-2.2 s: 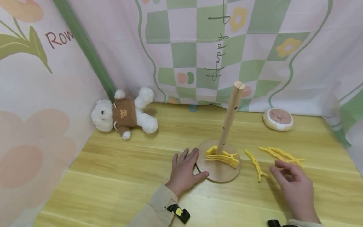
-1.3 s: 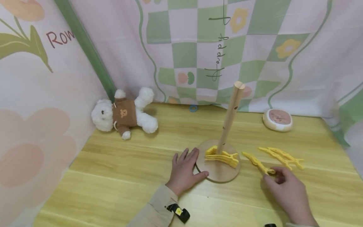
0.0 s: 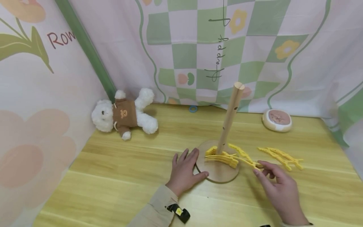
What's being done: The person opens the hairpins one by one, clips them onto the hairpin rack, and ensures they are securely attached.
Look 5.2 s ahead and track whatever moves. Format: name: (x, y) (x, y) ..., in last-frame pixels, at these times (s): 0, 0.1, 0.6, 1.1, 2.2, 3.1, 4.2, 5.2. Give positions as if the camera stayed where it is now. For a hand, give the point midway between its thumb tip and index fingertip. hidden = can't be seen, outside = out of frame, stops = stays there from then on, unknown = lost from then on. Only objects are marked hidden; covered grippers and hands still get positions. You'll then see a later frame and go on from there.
yellow hair clip: (243, 157) (241, 157) (236, 157) (235, 157) (234, 156) (230, 157) stops
right hand: (264, 168) (263, 168) (256, 166) (256, 165) (255, 163) (251, 162) (250, 162) (248, 163)

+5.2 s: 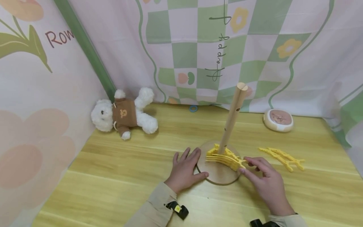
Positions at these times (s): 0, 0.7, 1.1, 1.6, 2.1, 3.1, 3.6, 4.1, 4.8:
right hand: (249, 164) (250, 157) (249, 159) (246, 164) (244, 163) (247, 156) (245, 159) (243, 163) (240, 164)

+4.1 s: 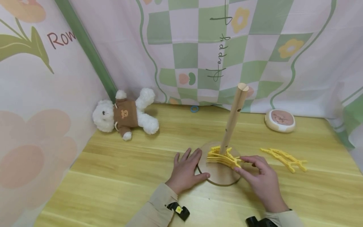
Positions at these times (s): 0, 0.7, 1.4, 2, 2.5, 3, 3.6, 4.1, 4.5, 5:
right hand: (244, 164) (242, 165) (246, 157) (245, 159) (245, 159) (246, 160) (267, 159) (289, 161) (295, 163) (292, 166)

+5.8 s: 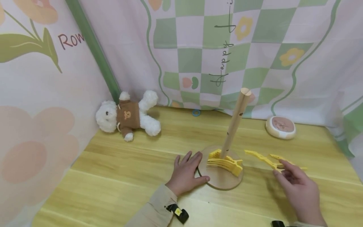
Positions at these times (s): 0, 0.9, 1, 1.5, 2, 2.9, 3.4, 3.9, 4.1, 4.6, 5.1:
yellow hair clip: (264, 160) (248, 159) (247, 159) (241, 160) (240, 161) (238, 160) (236, 159) stops
right hand: (285, 166) (269, 169) (268, 169) (261, 169) (259, 168) (258, 166) (256, 165) (256, 163) (256, 163) (255, 167) (253, 170)

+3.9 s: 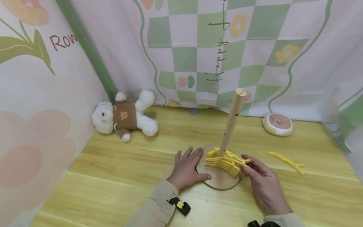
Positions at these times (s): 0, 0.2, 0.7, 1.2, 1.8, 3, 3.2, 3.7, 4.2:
right hand: (252, 161) (252, 162) (252, 165) (250, 168) (250, 165) (249, 164) (249, 164) (245, 163) (245, 162)

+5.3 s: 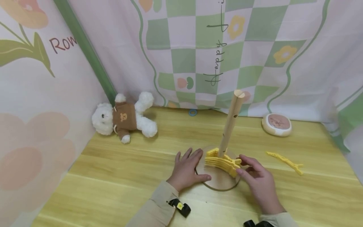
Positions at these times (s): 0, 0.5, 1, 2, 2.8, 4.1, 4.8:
yellow hair clip: (285, 161) (285, 161) (284, 160) (282, 160) (263, 161) (244, 159) (238, 159)
right hand: (246, 162) (268, 161) (293, 160) (302, 166) (283, 165) (265, 169) (259, 169)

